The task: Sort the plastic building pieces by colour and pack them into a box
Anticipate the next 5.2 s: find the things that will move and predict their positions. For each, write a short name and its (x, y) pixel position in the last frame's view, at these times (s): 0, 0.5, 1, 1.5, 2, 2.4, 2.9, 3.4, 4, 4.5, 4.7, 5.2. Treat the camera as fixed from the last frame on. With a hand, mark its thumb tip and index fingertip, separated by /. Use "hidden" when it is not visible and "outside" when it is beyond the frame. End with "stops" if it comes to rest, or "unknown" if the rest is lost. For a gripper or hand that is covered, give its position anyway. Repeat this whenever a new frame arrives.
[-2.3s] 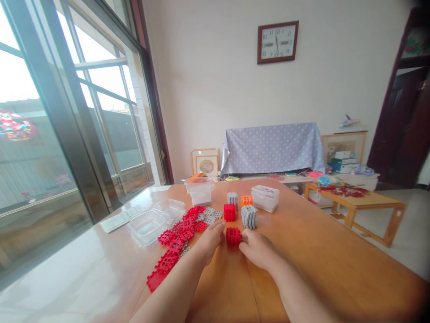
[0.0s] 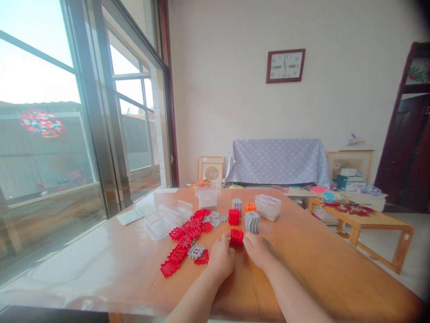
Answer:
red lattice tile: hidden hidden hidden hidden hidden (213, 219) (229, 224) (236, 224) (236, 230) (236, 233) stops
left hand: (229, 252)/(233, 240) (231, 248)/(232, 238) (204, 239)/(207, 228) (193, 237)/(191, 236) (200, 220)/(201, 225) (215, 220)/(213, 217) (227, 226)/(223, 225) (235, 225)/(230, 226) (228, 234)/(227, 230) (230, 241)/(230, 234) (231, 242)/(233, 237) (230, 240)/(235, 236)
right hand: (247, 237)/(248, 246) (248, 235)/(248, 244) (248, 236)/(251, 247) (248, 234)/(250, 243) (248, 234)/(250, 244) (249, 233)/(250, 242) (244, 234)/(247, 225) (244, 232)/(242, 230) (246, 235)/(244, 236) (247, 238)/(246, 239) (247, 238)/(246, 240) (248, 239)/(248, 245)

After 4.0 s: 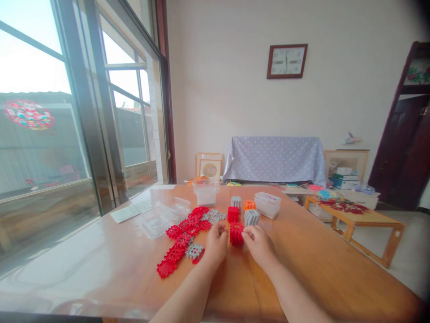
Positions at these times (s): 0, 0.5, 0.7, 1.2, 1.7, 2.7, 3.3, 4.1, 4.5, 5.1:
red lattice tile: hidden hidden hidden hidden hidden (195, 216) (234, 221) (242, 226) (240, 222) (239, 224)
left hand: (227, 233)/(226, 229) (229, 240)/(229, 233) (231, 241)/(233, 236) (229, 240)/(234, 235) (229, 241)/(233, 236) (206, 226)/(206, 229) (230, 222)/(227, 215) (245, 233)/(240, 228) (238, 221)/(234, 224) (233, 221)/(231, 223)
right hand: (245, 234)/(244, 235) (246, 237)/(246, 238) (246, 237)/(245, 239) (248, 238)/(248, 244) (247, 240)/(249, 247) (250, 232)/(250, 241) (251, 229)/(248, 232) (251, 225)/(247, 226) (246, 229)/(248, 223) (246, 228)/(246, 230)

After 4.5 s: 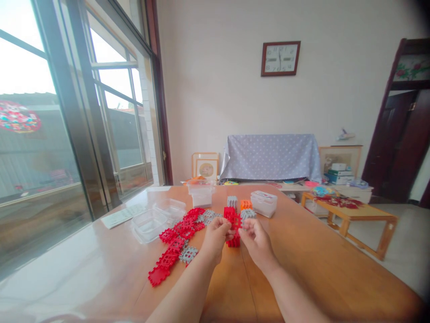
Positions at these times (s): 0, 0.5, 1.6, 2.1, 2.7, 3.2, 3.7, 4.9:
left hand: (233, 223)/(228, 225) (227, 223)/(225, 225) (213, 219)/(225, 224) (221, 219)/(234, 220) (228, 234)/(227, 220) (232, 242)/(232, 225) (230, 237)/(230, 224) (227, 246)/(225, 231)

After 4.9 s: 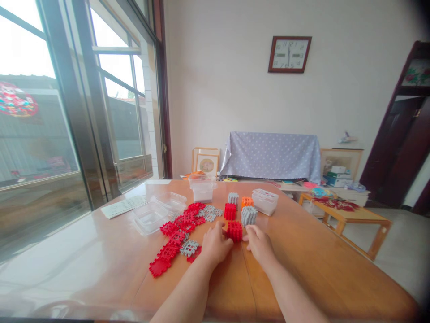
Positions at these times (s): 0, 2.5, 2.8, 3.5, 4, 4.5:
red interlocking cube: (234, 231) (225, 229) (226, 229) (226, 229) (225, 229) (223, 230)
left hand: (227, 241)/(226, 227) (212, 207)/(230, 210) (214, 208)/(226, 212) (211, 209)/(223, 212) (206, 209)/(219, 214) (205, 209)/(219, 216)

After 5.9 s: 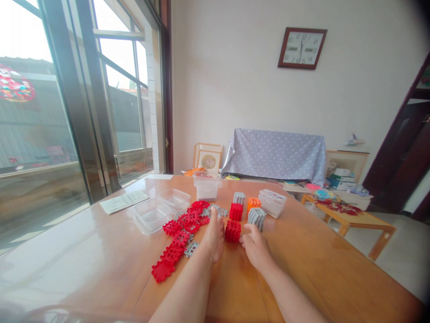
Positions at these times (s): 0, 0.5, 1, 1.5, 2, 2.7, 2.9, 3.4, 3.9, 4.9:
grey lattice tile: (191, 249) (191, 249) (191, 249) (191, 249) (191, 249) (191, 249) (195, 248) (205, 244) (217, 233) (217, 233)
red toothed tile: hidden hidden hidden hidden hidden hidden hidden (205, 253) (216, 242) (216, 242)
left hand: (213, 209)/(224, 218) (214, 211)/(224, 218) (218, 212)/(228, 220) (219, 212)/(227, 219) (220, 212)/(230, 216) (224, 226)/(221, 221) (207, 236)/(200, 226) (205, 262)/(191, 237) (197, 234)/(197, 230) (198, 226)/(192, 223)
right hand: (246, 236)/(244, 227) (246, 238)/(243, 243) (247, 234)/(243, 236) (244, 235)/(242, 237) (246, 230)/(245, 235) stops

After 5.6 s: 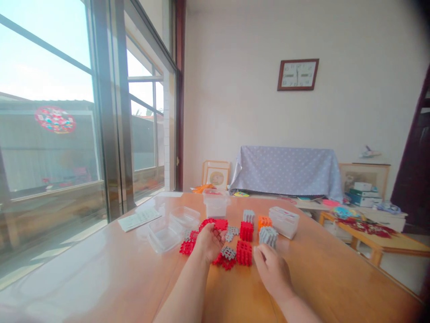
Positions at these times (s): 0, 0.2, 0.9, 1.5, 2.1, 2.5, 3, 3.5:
solid red tile: (220, 225) (228, 227) (233, 231) (246, 218) (247, 221) stops
left hand: (217, 226)/(218, 227) (222, 228)/(223, 230) (229, 231)/(230, 232) (221, 226)/(222, 227) (220, 226)/(220, 226) (218, 225)/(219, 226) (208, 223)/(208, 224) unknown
right hand: (257, 251)/(258, 261) (253, 251)/(251, 251) (238, 240)/(234, 223) (249, 225)/(246, 217) (251, 229)/(247, 223) (249, 225)/(248, 219) (220, 254)/(224, 252) (215, 254)/(216, 257)

